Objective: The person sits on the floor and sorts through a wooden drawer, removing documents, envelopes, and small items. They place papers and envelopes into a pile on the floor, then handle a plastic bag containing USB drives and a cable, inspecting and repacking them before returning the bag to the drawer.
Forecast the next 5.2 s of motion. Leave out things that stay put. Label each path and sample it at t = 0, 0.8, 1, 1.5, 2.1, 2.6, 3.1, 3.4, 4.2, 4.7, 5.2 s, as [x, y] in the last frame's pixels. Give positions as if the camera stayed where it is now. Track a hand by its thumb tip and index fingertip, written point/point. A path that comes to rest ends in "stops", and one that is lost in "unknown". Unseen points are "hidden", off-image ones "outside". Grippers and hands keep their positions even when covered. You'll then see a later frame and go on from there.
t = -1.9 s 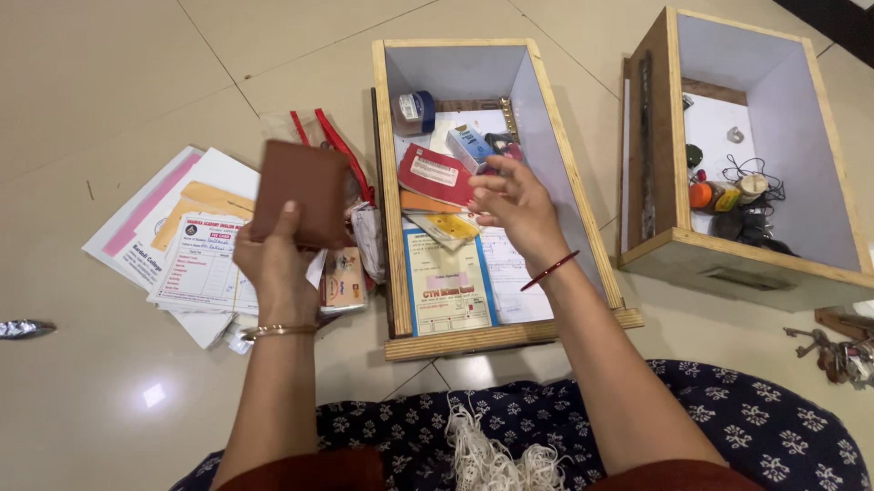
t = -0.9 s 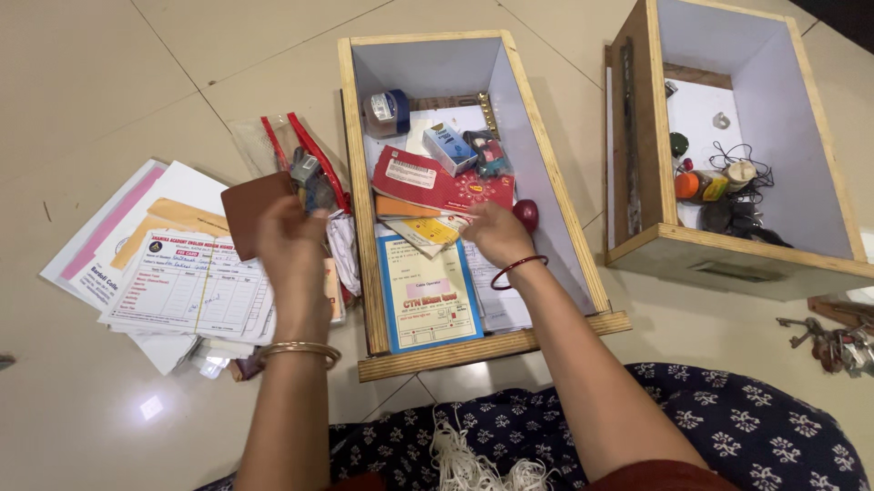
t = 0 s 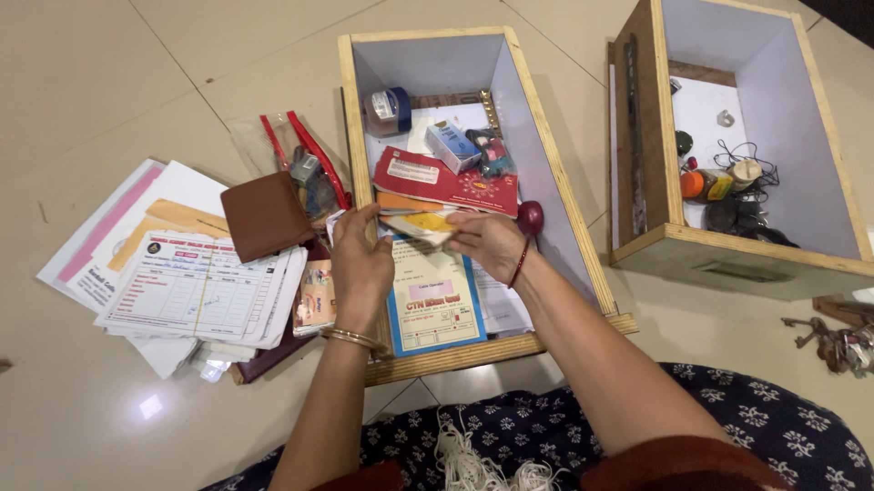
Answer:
yellow and red booklet: [421, 225] [358, 190] [259, 198] [251, 195] [251, 208] stops
red cheque book: [445, 184] [445, 184] [445, 184] [433, 179] [441, 178] [406, 114] [364, 114] [353, 122] [323, 170] [264, 145] [250, 166]
left hand: [386, 238]/[373, 206] [344, 210]/[337, 194] [264, 224]/[246, 214] [285, 215]/[217, 209] [352, 191]/[354, 180] [384, 196]/[384, 182] [386, 177]/[382, 157] [365, 172]/[388, 159] [311, 182]/[295, 158] [262, 200]/[228, 176] [244, 187]/[212, 164]
right hand: [459, 221]/[448, 219] [461, 195]/[457, 172] [479, 201]/[482, 188] [455, 217]/[457, 191] [423, 207]/[422, 195] [438, 146]/[435, 130] [398, 153]/[397, 132] [374, 175]/[370, 152] [387, 189]/[381, 178] [397, 165]/[386, 162] [397, 166]/[390, 159]

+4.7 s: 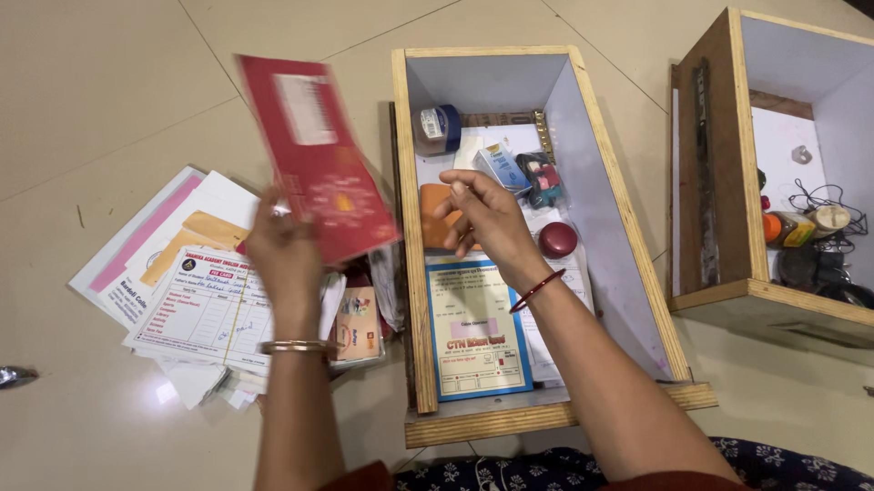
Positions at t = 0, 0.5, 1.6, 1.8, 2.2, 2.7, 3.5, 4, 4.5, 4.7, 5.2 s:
red cheque book: [317, 158] [295, 176] [353, 158] stops
orange receipt booklet: [438, 215] [438, 215] [438, 215] [438, 215] [464, 205] [460, 201] [493, 163] [449, 269] [290, 253] [259, 255] [273, 245]
left hand: [309, 216]/[274, 187] [289, 198]/[256, 172] [428, 288]/[403, 232] [429, 271]/[399, 221] [426, 266]/[403, 219] [430, 265]/[403, 218] [439, 254]/[410, 209] [435, 244]/[451, 238] [294, 263]/[283, 243] [265, 261]/[259, 248] [281, 256]/[237, 256]
right hand: [458, 187]/[443, 180] [456, 187]/[446, 177] [447, 256]/[463, 193] [440, 253]/[461, 195] [443, 241]/[458, 199] [458, 233]/[458, 196] [509, 183]/[514, 187] [499, 280]/[490, 256] [532, 294]/[532, 268] [539, 271]/[542, 253] [533, 268]/[535, 257]

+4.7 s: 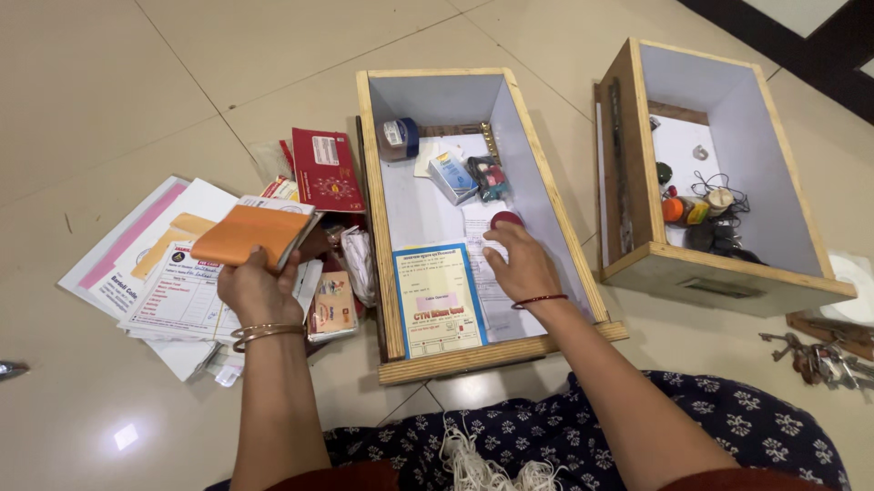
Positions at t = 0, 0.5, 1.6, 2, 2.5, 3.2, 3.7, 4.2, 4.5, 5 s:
blue-bordered yellow card: [438, 300] [438, 300] [438, 300] [438, 298] [465, 213] [409, 218] [409, 215] [409, 212] [426, 194] [425, 178]
printed form with handwriting: [494, 276] [494, 276] [494, 276] [494, 276] [494, 276] [494, 276] [487, 254] [490, 214] [524, 171] [572, 140]
white sheet with blue writing: hidden hidden hidden hidden [469, 292] [469, 292] [469, 292] [469, 292] [503, 271] [483, 104]
left hand: [258, 247]/[252, 239] [271, 244]/[232, 246] [401, 249]/[371, 196] [402, 250]/[372, 198] [434, 227]/[396, 188] [400, 231]/[386, 209] [401, 229]/[385, 206] [401, 223]/[392, 203] [412, 220]/[410, 205] [416, 212]/[407, 194]
right hand: [487, 250]/[489, 236] [483, 250]/[485, 243] [468, 275]/[479, 247] [446, 281]/[449, 269] [484, 213]/[481, 203] [490, 274]/[517, 246] [483, 274]/[522, 237] [489, 243]/[491, 225] [512, 208]/[513, 181] [540, 171]/[538, 134]

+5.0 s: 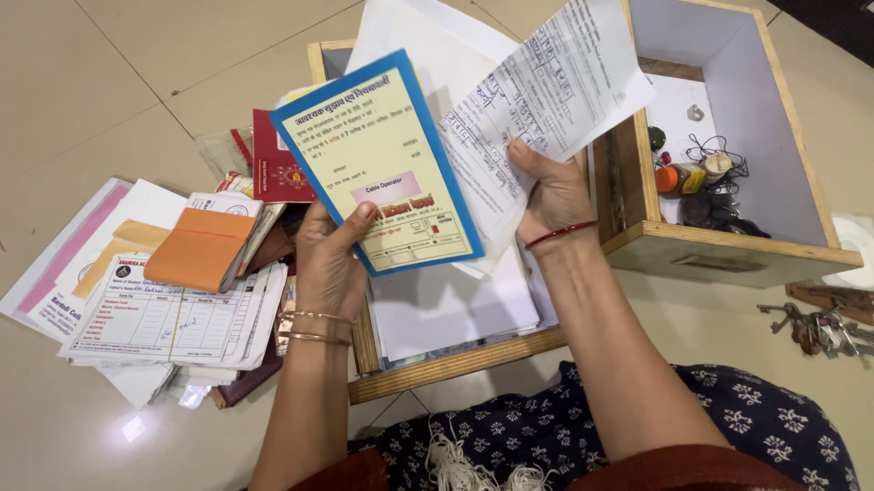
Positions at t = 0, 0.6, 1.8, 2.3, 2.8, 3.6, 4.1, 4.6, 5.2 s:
blue-bordered yellow card: [378, 166] [191, 186] [174, 300] stops
printed form with handwriting: [539, 116] [278, 105] [234, 191] stops
white sheet with blue writing: [430, 75] [126, 191] [136, 294] [136, 294] [136, 294] [136, 294] [136, 294] hidden hidden
stack of white papers and cards: [451, 307] [451, 307] [429, 293] [433, 295] [426, 294] [425, 278] [229, 344] [134, 301] [121, 286]
left hand: [371, 206]/[361, 185] [214, 223]/[135, 200] [308, 242]/[275, 220] [326, 304]/[300, 266] [344, 290]/[314, 257] [329, 270]/[308, 241] [371, 281]/[352, 233] [169, 288]/[135, 275] [225, 266]/[199, 254]
right hand: [508, 151]/[507, 105] [456, 167]/[467, 139] [424, 282]/[420, 231] [417, 279]/[419, 233] [412, 276]/[420, 237] [441, 235]/[443, 213] [449, 141]/[449, 120] [399, 187]/[396, 176] [472, 245]/[497, 229]

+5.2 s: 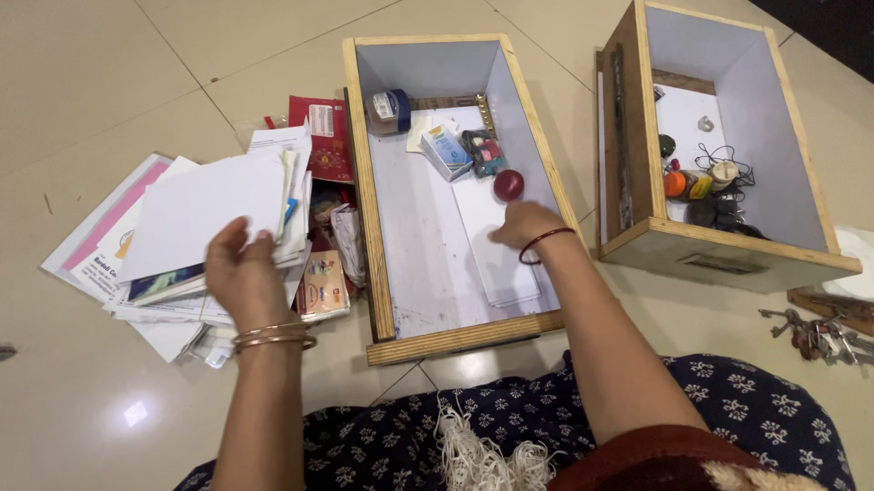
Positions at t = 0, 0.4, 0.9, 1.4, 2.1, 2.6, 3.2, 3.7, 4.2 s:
stack of white papers and cards: [208, 221] [219, 186] stops
long white envelopes: [494, 241] [495, 233] [437, 258] [414, 270] [419, 263] [412, 166] [255, 181] [235, 208] [190, 188]
left hand: [265, 236]/[241, 224] [355, 226]/[351, 212] [364, 230]/[363, 218] [365, 232]/[365, 221] [372, 232]/[370, 218] [384, 220]/[361, 198] [281, 215]/[277, 209] [264, 226]/[198, 228] [316, 220]/[267, 198]
right hand: [491, 238]/[515, 225] [483, 280]/[504, 213] [462, 289]/[472, 231] [432, 279]/[449, 242] [424, 267]/[438, 273] [431, 185]/[420, 176] [418, 193]/[417, 172] [425, 193]/[427, 166] [498, 148]/[503, 126]

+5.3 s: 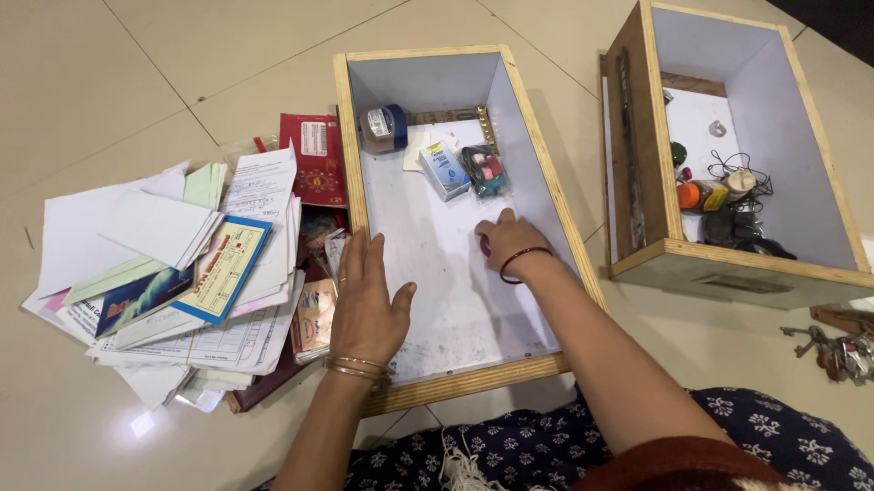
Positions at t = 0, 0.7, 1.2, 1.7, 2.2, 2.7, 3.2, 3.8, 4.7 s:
round red tin: [488, 243] [615, 167] [577, 217] [575, 231] [580, 236] [587, 243] stops
small blue and white box: [444, 169] [444, 169] [444, 169] [444, 169] [444, 169] [442, 167] [428, 204] [560, 192] [575, 199]
left hand: [411, 286]/[374, 236] [382, 291]/[370, 241] stops
right hand: [491, 259]/[477, 233] [585, 173]/[618, 158] [559, 229]/[590, 218] [567, 225]/[576, 232] [523, 166]/[519, 155] [441, 209]/[452, 169] [436, 224]/[459, 196] [578, 189]/[580, 188] [575, 154]/[574, 146]

